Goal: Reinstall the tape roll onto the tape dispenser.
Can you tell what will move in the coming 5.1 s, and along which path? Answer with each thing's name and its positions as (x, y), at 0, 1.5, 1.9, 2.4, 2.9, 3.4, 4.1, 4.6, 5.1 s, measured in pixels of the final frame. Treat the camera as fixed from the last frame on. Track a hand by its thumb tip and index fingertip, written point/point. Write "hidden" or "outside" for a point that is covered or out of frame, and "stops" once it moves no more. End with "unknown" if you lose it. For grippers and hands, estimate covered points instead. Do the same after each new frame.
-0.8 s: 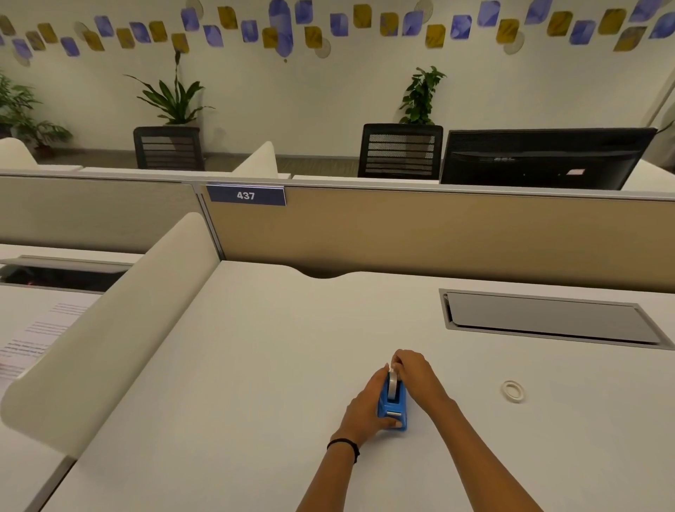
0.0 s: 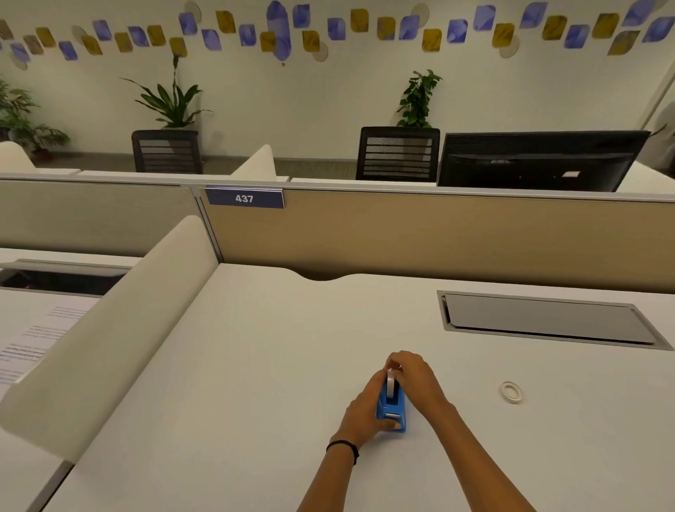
left hand: (405, 424)/(387, 370) (403, 392)/(387, 363) (402, 388)/(394, 366) (400, 396)/(390, 370) (402, 398)/(390, 370) (382, 381)/(387, 371) stops
right hand: (393, 365)/(388, 367) (403, 362)/(394, 365) (394, 360)/(390, 359) (396, 369)/(392, 371) (393, 374)/(391, 376) (393, 387)/(394, 392) (391, 401)/(391, 402) (391, 412)/(393, 412) (388, 413)/(390, 414)

